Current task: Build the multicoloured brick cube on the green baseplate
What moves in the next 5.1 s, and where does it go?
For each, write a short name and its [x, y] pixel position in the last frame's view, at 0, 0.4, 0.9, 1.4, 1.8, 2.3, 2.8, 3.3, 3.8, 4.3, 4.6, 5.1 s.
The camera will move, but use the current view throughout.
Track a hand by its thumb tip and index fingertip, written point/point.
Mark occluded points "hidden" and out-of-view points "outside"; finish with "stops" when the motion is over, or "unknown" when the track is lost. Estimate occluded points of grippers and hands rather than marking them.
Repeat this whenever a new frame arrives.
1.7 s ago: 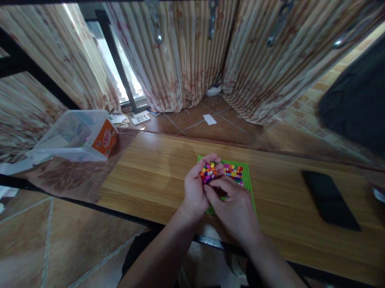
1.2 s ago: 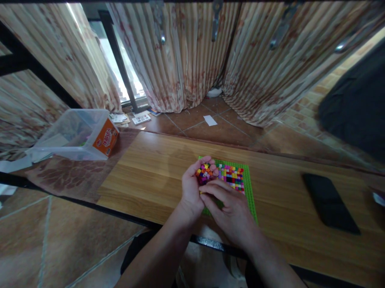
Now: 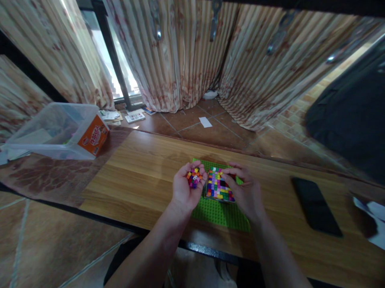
handful of small coloured bricks: [195, 177] [194, 177] [195, 177] [196, 178] [201, 178] [203, 178] [196, 176] [193, 175] [193, 175] [193, 175] [193, 176] [199, 176]
small orange brick: hidden hidden hidden hidden hidden [210, 175] [231, 173] [227, 175] [227, 175] hidden hidden hidden
left hand: [192, 164]/[197, 164] [191, 164]/[197, 164] [192, 165]/[199, 164] [194, 165]/[200, 165] [199, 164]/[207, 161] [203, 165]/[212, 160] [196, 164]/[202, 159] [192, 164]/[197, 159] [192, 163]/[198, 161] [192, 163]/[197, 161] [192, 163]/[198, 161] [195, 161]/[208, 160]
right hand: [224, 174]/[222, 173] [223, 174]/[222, 173] [223, 174]/[224, 172] [223, 173]/[223, 172] [226, 179]/[221, 174] [214, 180]/[210, 174] [233, 175]/[231, 174] [227, 175]/[227, 175] [226, 174]/[229, 172] [226, 170]/[223, 170] [224, 170]/[223, 170] [233, 169]/[229, 166]

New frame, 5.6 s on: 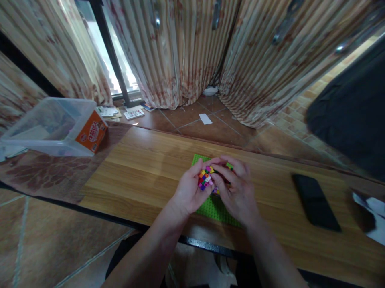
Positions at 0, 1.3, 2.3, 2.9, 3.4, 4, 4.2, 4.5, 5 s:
handful of small coloured bricks: [206, 178] [208, 178] [196, 171] [196, 172] [196, 172] [196, 172] [197, 173] [200, 174] [202, 176]
left hand: [202, 160]/[220, 159] [204, 160]/[221, 158] [195, 157]/[205, 156] [195, 157]/[206, 156] [195, 157]/[205, 157] [195, 157]/[205, 158] [196, 158]/[207, 158] [198, 157]/[211, 158] [199, 157]/[216, 158]
right hand: [215, 174]/[210, 167] [222, 174]/[218, 170] [235, 173]/[231, 172] [231, 173]/[227, 174] [238, 167]/[235, 165] [227, 165]/[222, 169] [226, 165]/[223, 169] [237, 164]/[230, 163] [214, 178]/[208, 174]

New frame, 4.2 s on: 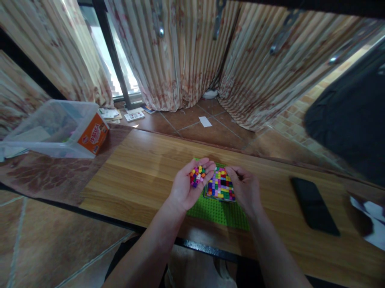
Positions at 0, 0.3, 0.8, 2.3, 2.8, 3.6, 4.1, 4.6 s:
handful of small coloured bricks: [197, 176] [200, 176] [202, 179] [192, 176] [191, 176] [195, 177] [203, 179] [204, 181]
left hand: [196, 160]/[207, 161] [198, 160]/[211, 160] [200, 160]/[216, 161] [192, 164]/[198, 163] [192, 164]/[198, 163] [194, 162]/[203, 163] [200, 160]/[217, 162] [202, 160]/[220, 163]
right hand: [226, 168]/[222, 172] [236, 167]/[230, 166] [214, 181]/[208, 177] [233, 175]/[231, 173] [236, 169]/[234, 167] [232, 167]/[228, 170] [219, 179]/[214, 171] [215, 178]/[213, 175]

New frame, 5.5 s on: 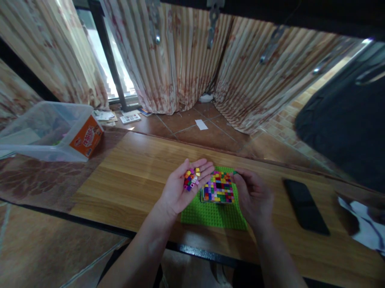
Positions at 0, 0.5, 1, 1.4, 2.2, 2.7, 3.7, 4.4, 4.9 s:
handful of small coloured bricks: [192, 178] [189, 177] [188, 176] [189, 177] [194, 180] [198, 186] [186, 180] [189, 182] [191, 183]
left hand: [190, 160]/[205, 161] [188, 159]/[204, 160] [187, 158]/[203, 159] [187, 158]/[203, 159] [190, 159]/[210, 162] [196, 163]/[216, 165] [188, 168]/[193, 167] [191, 170]/[196, 169] [193, 171]/[198, 171]
right hand: [235, 176]/[233, 172] [233, 177]/[232, 175] [228, 178]/[230, 177] [227, 176]/[229, 171] [229, 175]/[230, 168] [210, 181]/[203, 174] [232, 176]/[229, 173] [232, 171]/[227, 172] [226, 170]/[222, 172]

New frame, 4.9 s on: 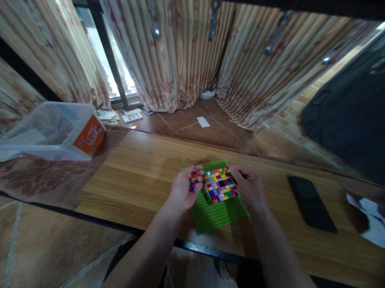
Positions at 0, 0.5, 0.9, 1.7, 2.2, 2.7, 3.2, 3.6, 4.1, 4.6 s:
small pink brick: hidden hidden hidden [208, 179] [238, 171] [218, 173] [218, 173] hidden hidden hidden
left hand: [195, 168]/[201, 168] [196, 168]/[202, 167] [192, 161]/[202, 160] [194, 161]/[207, 159] [190, 161]/[199, 161] [191, 161]/[198, 162] [192, 162]/[199, 162] [192, 162]/[200, 163] [192, 162]/[201, 163] [190, 158]/[204, 159]
right hand: [229, 167]/[225, 169] [229, 168]/[224, 171] [244, 172]/[240, 172] [212, 182]/[207, 178] [240, 173]/[233, 167] [221, 175]/[215, 175] [222, 174]/[216, 174] [223, 172]/[220, 168] [221, 172]/[217, 170] [228, 171]/[225, 167]

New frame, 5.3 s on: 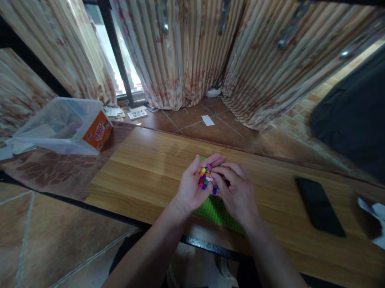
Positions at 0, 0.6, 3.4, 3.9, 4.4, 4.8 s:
handful of small coloured bricks: [205, 177] [196, 176] hidden [199, 170] [203, 174] [207, 177]
left hand: [199, 156]/[219, 154] [197, 163]/[203, 164] [204, 163]/[207, 165] [203, 166]/[207, 162] [213, 162]/[213, 164] [220, 164]/[214, 174]
right hand: [213, 173]/[210, 172] [234, 168]/[230, 164] unknown

